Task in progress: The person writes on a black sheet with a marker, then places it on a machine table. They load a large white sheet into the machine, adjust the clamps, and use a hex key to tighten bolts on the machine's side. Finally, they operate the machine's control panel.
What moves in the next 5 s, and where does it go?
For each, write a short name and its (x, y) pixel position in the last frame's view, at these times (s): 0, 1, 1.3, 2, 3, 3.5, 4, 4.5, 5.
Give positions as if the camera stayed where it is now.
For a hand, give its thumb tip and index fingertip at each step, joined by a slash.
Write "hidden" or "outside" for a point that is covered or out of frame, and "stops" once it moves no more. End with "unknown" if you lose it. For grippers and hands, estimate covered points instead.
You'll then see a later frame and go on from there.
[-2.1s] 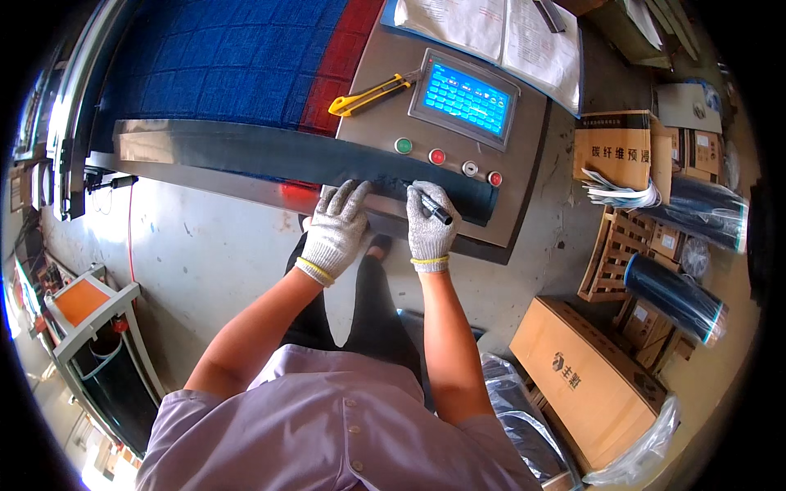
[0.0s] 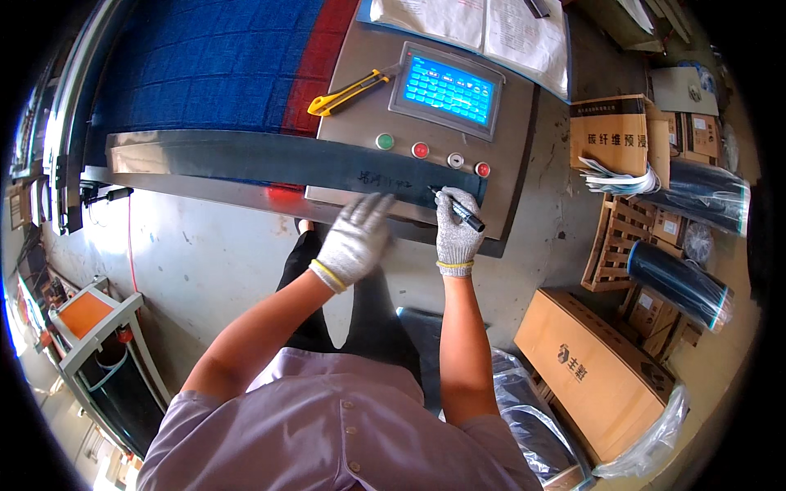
black marker pen: (462, 212) (466, 211) (467, 209) (471, 210) (483, 216) (473, 241) (458, 223) (429, 137) (429, 137)
long black strip with writing: (292, 160) (298, 161) (297, 160) (299, 162) (300, 162) (303, 163) (303, 163) (287, 160) (259, 180)
left hand: (386, 244)/(377, 231) (410, 246)/(407, 224) (410, 247)/(406, 223) (410, 246)/(406, 222) (412, 247)/(407, 225) (418, 250)/(416, 233) (421, 229)/(413, 215) (367, 160)/(365, 154) (364, 216)/(375, 218)
right hand: (439, 197)/(444, 193) (444, 196)/(449, 192) (445, 196)/(449, 193) (450, 197)/(453, 194) (464, 205)/(465, 202) (462, 235)/(462, 232) (440, 218)/(442, 214) (440, 175)/(453, 160) (412, 225)/(422, 179)

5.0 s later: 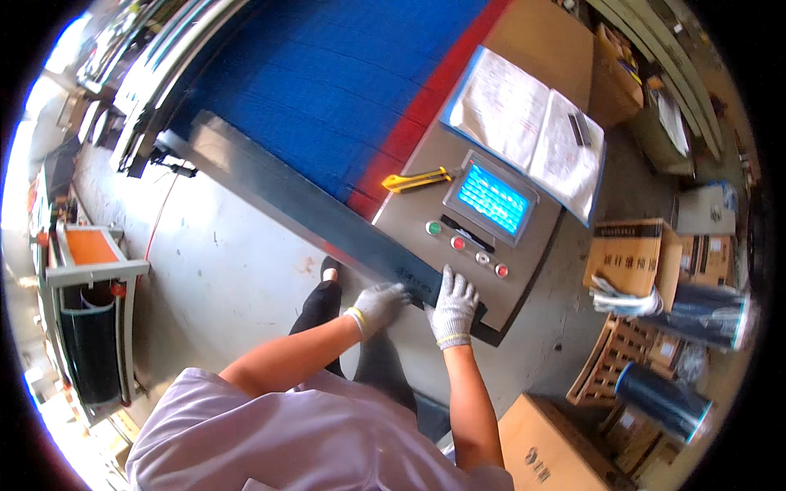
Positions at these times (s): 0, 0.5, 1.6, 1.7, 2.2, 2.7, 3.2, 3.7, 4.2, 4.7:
long black strip with writing: (322, 221) (285, 200) (128, 293) (120, 287) (79, 252) (65, 200) (78, 139) (97, 98) (123, 71) (164, 22)
left hand: (397, 282)/(403, 286) (415, 270)/(412, 280) (93, 287)/(95, 278) (87, 288)/(88, 281) (57, 266)/(58, 263) (48, 200)/(52, 194) (59, 126)/(66, 118) (99, 66)/(105, 62) (142, 21)/(147, 20) outside
right hand: (431, 302)/(452, 266) (429, 304)/(450, 275) (119, 246)/(110, 226) (108, 237)/(97, 222) (70, 208)/(66, 206) (77, 173)/(79, 162) (92, 147)/(100, 130) (89, 139)/(97, 128) (100, 128)/(108, 121) (130, 91)/(137, 87)

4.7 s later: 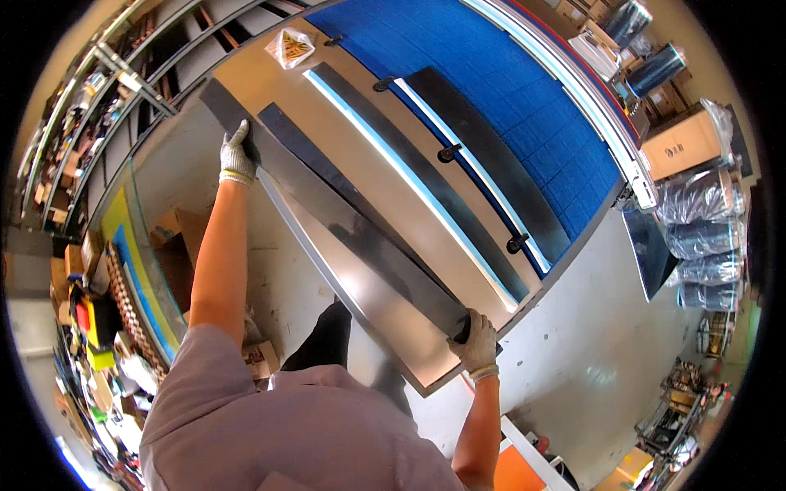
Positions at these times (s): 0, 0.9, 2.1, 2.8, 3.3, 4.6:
long black strip with writing: (344, 226) (383, 273) (403, 224) (420, 235) (407, 218) (354, 204)
left hand: (246, 124)/(244, 118) (374, 282)/(397, 256) (406, 263)/(434, 234) (446, 312)/(469, 295) (442, 307)/(461, 294) (278, 130)/(284, 114)
right hand: (451, 341)/(471, 309) (453, 364)/(478, 355) (472, 328)/(485, 316) (460, 321)/(499, 320) (450, 313)/(491, 306) (482, 372)/(498, 363)

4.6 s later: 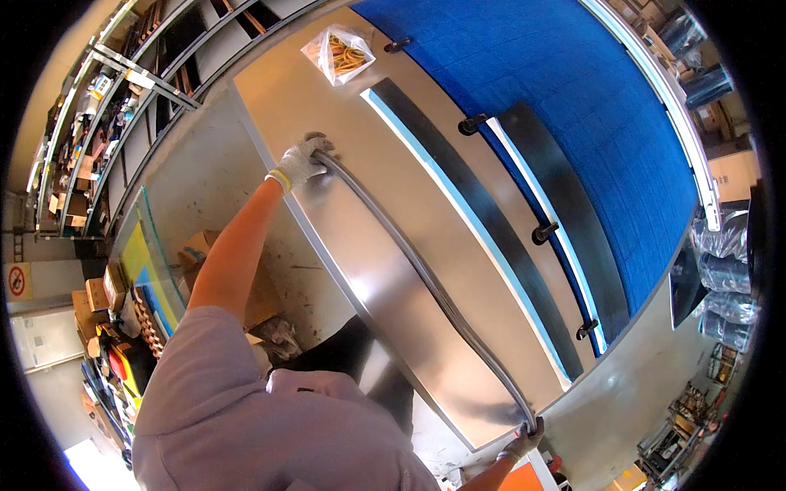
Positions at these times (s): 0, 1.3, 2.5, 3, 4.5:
long black strip with writing: (424, 273) (430, 260) (352, 152) (346, 138) (381, 177)
left hand: (327, 170)/(332, 148) (349, 163)/(356, 150) (347, 124)/(358, 123) (346, 115)/(355, 115) (440, 171)/(447, 135)
right hand: (524, 425)/(538, 418) (515, 400)/(527, 385) (360, 131)/(364, 126) (366, 75)/(365, 72) (414, 149)/(410, 129)

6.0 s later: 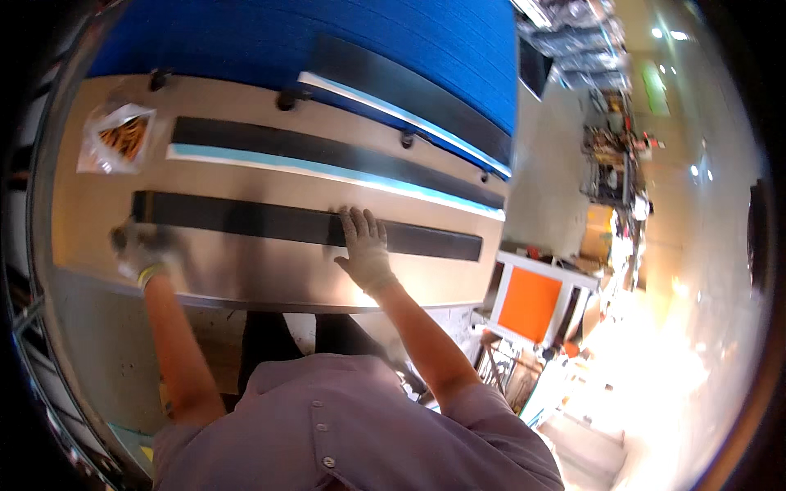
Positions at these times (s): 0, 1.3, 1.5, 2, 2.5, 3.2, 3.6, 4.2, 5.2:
long black strip with writing: (313, 226) (412, 240) (412, 240) (412, 240) (412, 240) (412, 240) (412, 240) (412, 240) hidden
narrow black offcut with blue edge: (338, 160) (338, 160) (338, 160) (338, 160) (338, 160) (329, 206) (415, 153) (405, 130) (566, 200)
wide black offcut with blue edge: (411, 101) (411, 101) (411, 101) (411, 101) (411, 101) (399, 128) (398, 123) (464, 122) (597, 222)
left hand: (140, 211)/(127, 211) (406, 297)/(415, 269) (421, 295)/(426, 270) (465, 285)/(466, 266) (465, 268)/(464, 251) (478, 224)/(471, 216) (549, 184)/(542, 175) (531, 174)/(529, 162) (527, 164)/(523, 162)
right hand: (338, 257)/(347, 210) (456, 295)/(465, 279) (459, 291)/(463, 281) (470, 284)/(469, 274) (525, 267)/(526, 267) (477, 151)/(475, 145) (470, 152)/(472, 146) (513, 174)/(509, 162) (585, 260)/(585, 257)

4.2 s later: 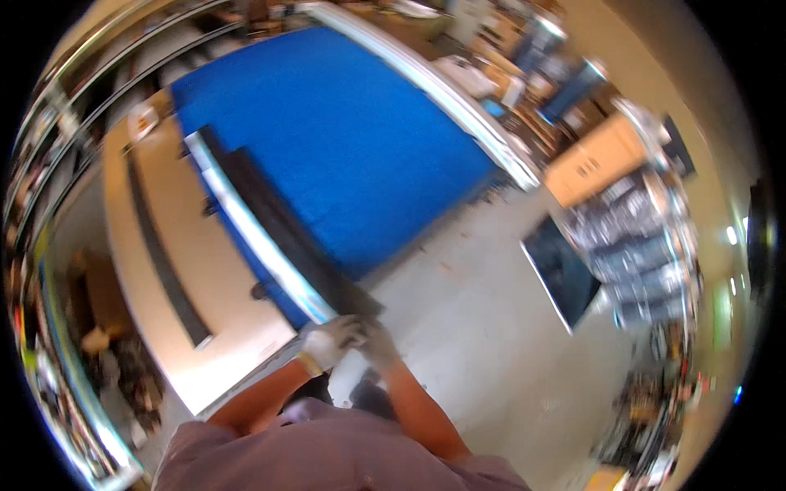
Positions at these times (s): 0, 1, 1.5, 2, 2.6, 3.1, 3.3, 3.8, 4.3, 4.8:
narrow black offcut with blue edge: (255, 230) (514, 453) outside outside hidden hidden hidden hidden hidden hidden
wide black offcut with blue edge: (292, 239) outside outside hidden hidden hidden hidden hidden hidden hidden
left hand: (354, 344)/(360, 327) (449, 373)/(446, 368) (483, 376)/(480, 369) (525, 400)/(524, 394) (540, 478)/(540, 474) outside outside outside outside outside
right hand: (347, 341)/(350, 323) outside outside outside unknown

